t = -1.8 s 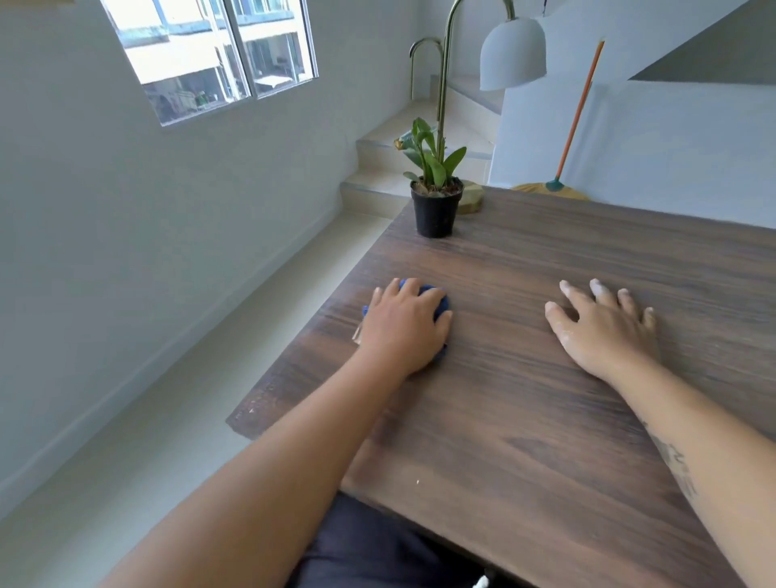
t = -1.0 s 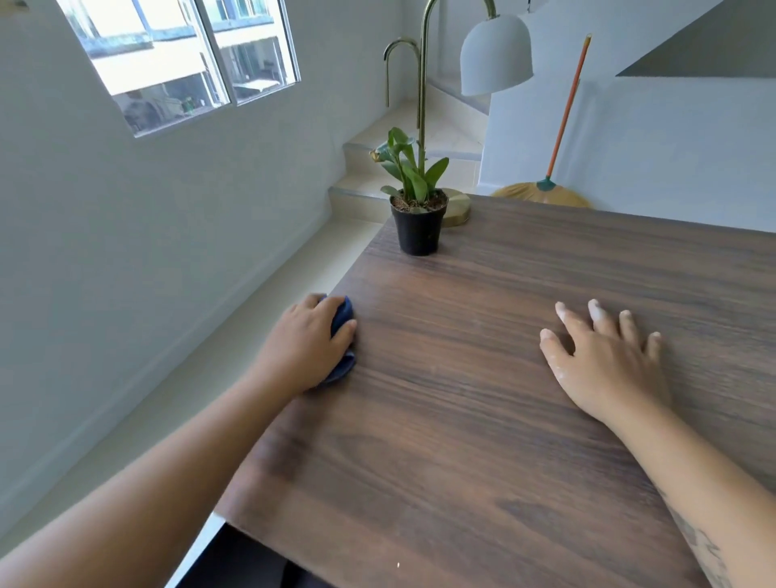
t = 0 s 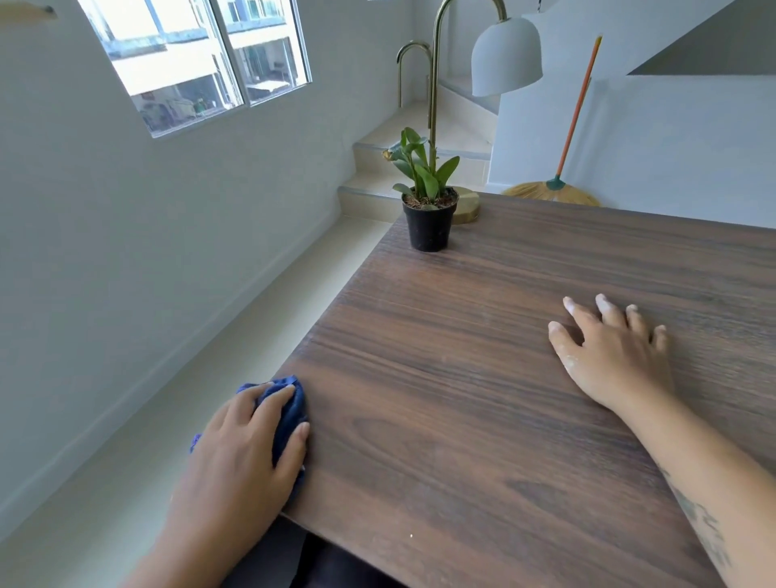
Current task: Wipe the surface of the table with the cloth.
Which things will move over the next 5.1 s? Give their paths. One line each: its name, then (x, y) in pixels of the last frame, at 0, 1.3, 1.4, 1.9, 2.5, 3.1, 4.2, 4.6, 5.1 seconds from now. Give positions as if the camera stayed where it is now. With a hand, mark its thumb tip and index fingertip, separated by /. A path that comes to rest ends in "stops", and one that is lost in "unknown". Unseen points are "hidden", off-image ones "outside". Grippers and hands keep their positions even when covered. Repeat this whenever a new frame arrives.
blue cloth: (285, 418) (438, 308) (464, 291) (428, 452) (606, 493) (579, 356) (547, 358) (554, 363) (432, 361)
left hand: (303, 432)/(293, 399) (446, 308)/(438, 287) (474, 292)/(463, 276) (433, 491)/(443, 435) (613, 557)/(610, 480) (593, 365)/(590, 306) (529, 370)/(518, 313) (558, 392)/(544, 319) (424, 390)/(430, 343)
right hand: (555, 325)/(569, 300) (563, 325)/(570, 299) (567, 325)/(570, 299) (571, 327)/(572, 303) (577, 327)/(575, 303) (598, 349)/(597, 320) (553, 355)/(568, 318) (563, 353)/(572, 307) (426, 365)/(433, 309)

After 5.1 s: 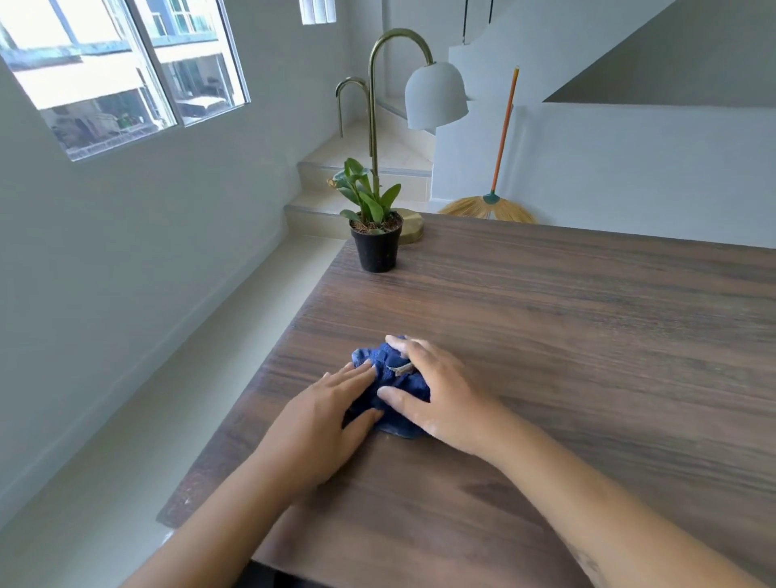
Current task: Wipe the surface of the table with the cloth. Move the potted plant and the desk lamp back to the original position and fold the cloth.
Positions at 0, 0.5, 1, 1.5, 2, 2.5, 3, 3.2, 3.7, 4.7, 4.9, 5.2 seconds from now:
blue cloth: (388, 382) (394, 375) (329, 386) (242, 419) (315, 392) (349, 384) stops
small plant in black pot: (375, 225) (375, 225) (375, 225) (375, 225) (375, 225) (375, 225) (386, 229) (417, 230) (602, 278) (711, 337) stops
left hand: (382, 411)/(385, 364) (375, 369)/(390, 336) (300, 378)/(315, 352) (215, 411)/(230, 383) (299, 405)/(320, 379) (352, 252)/(347, 230) (374, 236)/(376, 231) (404, 237)/(408, 234) (589, 288)/(593, 291) (658, 343)/(647, 341) (574, 303)/(552, 310) (434, 256)/(425, 235)
right hand: (382, 386)/(386, 331) (398, 376)/(406, 342) (341, 381)/(339, 339) (256, 409)/(247, 372) (320, 406)/(320, 360) (389, 233)/(390, 213) (398, 233)/(399, 232) (431, 237)/(431, 235) (634, 295)/(632, 283) (753, 397)/(759, 384) (614, 365)/(615, 375) (485, 286)/(487, 267)

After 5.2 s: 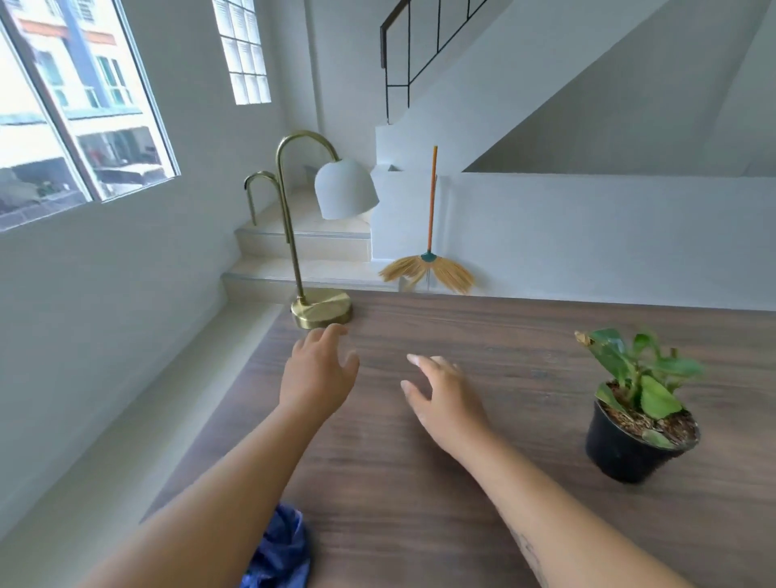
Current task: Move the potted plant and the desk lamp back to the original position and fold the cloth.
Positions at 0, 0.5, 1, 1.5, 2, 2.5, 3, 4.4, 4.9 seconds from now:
blue cloth: (279, 552) (279, 552) (279, 552) (279, 552) (279, 552) (279, 552) (279, 552) (345, 508) (323, 468)
brass desk lamp with white shade: (289, 230) (289, 230) (283, 225) (313, 240) (363, 271) (412, 302) stops
left hand: (351, 349)/(342, 325) (317, 334)/(306, 303) (313, 328)/(307, 305) (342, 343)/(338, 331) (389, 400)/(385, 385) (431, 443)/(424, 434) (379, 446)/(375, 418) (311, 408)/(306, 408) (263, 389)/(251, 376)
right hand: (406, 377)/(409, 354) (327, 341)/(339, 304) (325, 332)/(332, 301) (350, 361)/(363, 324) (405, 424)/(419, 374) (459, 474)/(470, 417) (426, 493)/(436, 438) (361, 365)/(338, 373) (365, 377)/(363, 374)

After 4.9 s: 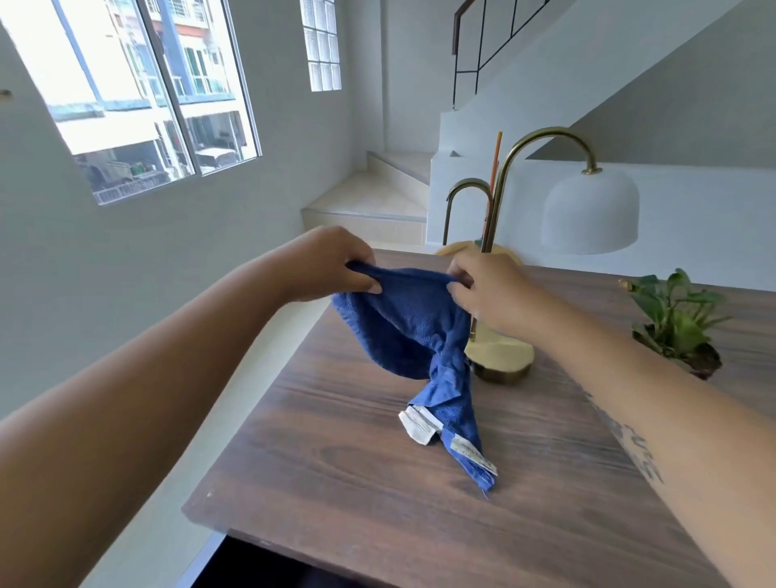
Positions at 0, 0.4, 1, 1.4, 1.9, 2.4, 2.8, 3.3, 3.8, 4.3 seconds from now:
blue cloth: (418, 339) (383, 315) (402, 375) (415, 455) (415, 451) (395, 458) (452, 440) (473, 455) (552, 453) (556, 455)
left hand: (378, 286)/(369, 278) (326, 249)/(298, 240) (284, 376)/(277, 359) (330, 404)/(319, 405) (380, 418)/(359, 367) (316, 516)/(311, 459) (381, 425)/(399, 405) (475, 460)/(453, 395) (562, 461)/(532, 393) (549, 458)/(524, 395)
right hand: (449, 287)/(448, 284) (469, 279)/(466, 287) (519, 335)/(524, 360) (508, 404)/(505, 411) (458, 431)/(475, 380) (338, 403)/(344, 378) (432, 370)/(432, 366) (485, 445)/(484, 393) (590, 448)/(575, 396) (607, 464)/(614, 406)

